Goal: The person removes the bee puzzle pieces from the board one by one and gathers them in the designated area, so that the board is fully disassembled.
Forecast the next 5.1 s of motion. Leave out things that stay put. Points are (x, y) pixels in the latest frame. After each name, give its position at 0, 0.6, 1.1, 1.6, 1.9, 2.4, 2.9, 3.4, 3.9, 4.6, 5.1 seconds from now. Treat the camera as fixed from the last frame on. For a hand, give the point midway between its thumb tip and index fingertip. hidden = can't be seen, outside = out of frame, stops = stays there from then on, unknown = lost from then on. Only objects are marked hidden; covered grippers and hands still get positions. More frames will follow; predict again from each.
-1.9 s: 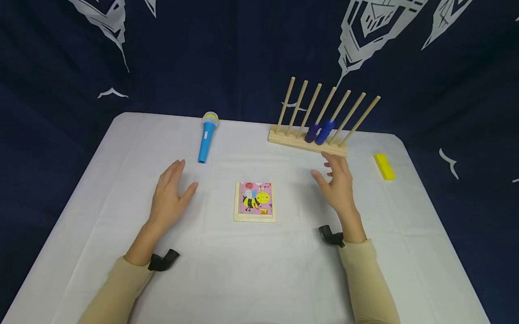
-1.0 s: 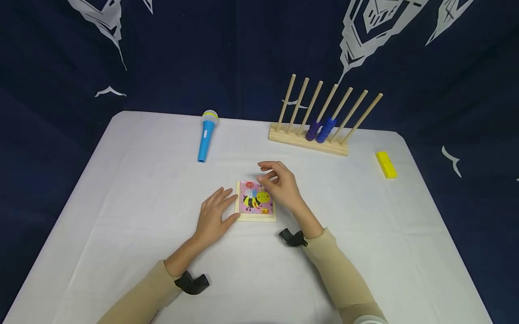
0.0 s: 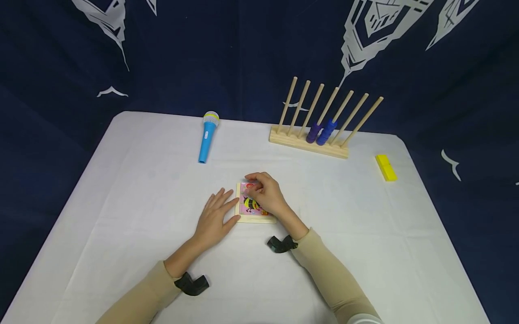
pink corner puzzle piece with red patch: (245, 188) (245, 188) (245, 187) (245, 188) (246, 186) (246, 187) (264, 171) (298, 172) stops
right hand: (252, 185) (251, 186) (251, 187) (250, 187) (250, 187) (250, 185) (271, 168) (303, 168) (301, 170) (312, 165) (294, 170)

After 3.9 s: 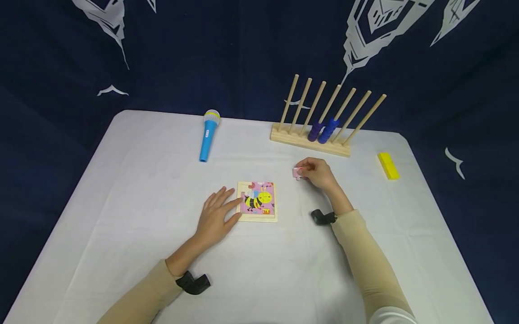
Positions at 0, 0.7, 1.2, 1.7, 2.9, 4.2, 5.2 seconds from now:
right hand: (303, 169) (314, 164) (296, 169) (269, 175) (262, 185) (262, 186) (273, 177)

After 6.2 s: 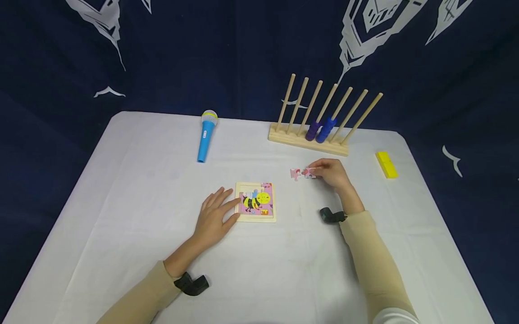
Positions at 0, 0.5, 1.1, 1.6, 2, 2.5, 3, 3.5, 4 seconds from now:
right hand: (316, 169) (318, 170) (327, 159) (292, 168) (274, 178) (274, 180) (271, 183) stops

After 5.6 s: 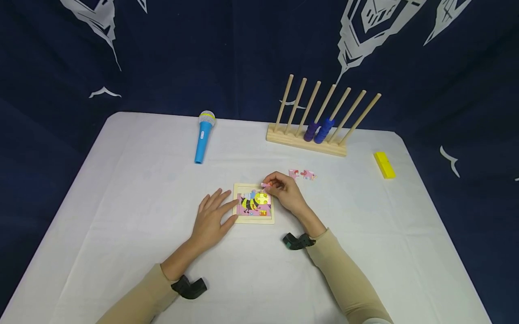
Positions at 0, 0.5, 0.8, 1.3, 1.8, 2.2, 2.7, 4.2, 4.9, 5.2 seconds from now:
pink corner puzzle piece with yellow tab: (266, 186) (266, 188) (265, 188) (264, 187) (268, 183) (323, 162) (324, 175) stops
right hand: (270, 185) (271, 187) (270, 187) (269, 186) (276, 180) (327, 158) (330, 171) (266, 183) (249, 194) (248, 197)

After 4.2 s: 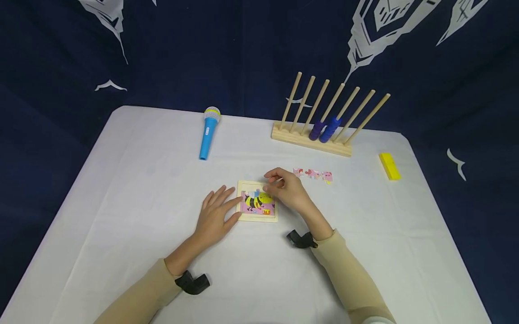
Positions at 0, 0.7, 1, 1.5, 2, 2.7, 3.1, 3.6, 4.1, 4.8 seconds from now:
pink puzzle piece with bee tail: (247, 197) (247, 197) (246, 197) (247, 196) (246, 196) (247, 196) (247, 195) (247, 195) (266, 184) (300, 185)
right hand: (271, 182) (254, 192) (252, 195) (252, 196) (252, 198) (252, 197) (252, 197) (253, 193) (275, 178) (309, 179)

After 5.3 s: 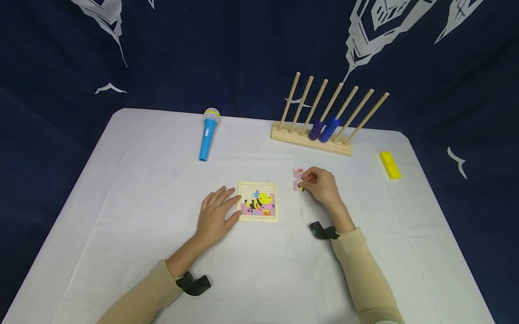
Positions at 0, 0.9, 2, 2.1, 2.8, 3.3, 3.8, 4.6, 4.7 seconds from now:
right hand: (307, 181) (294, 178) (262, 194) stops

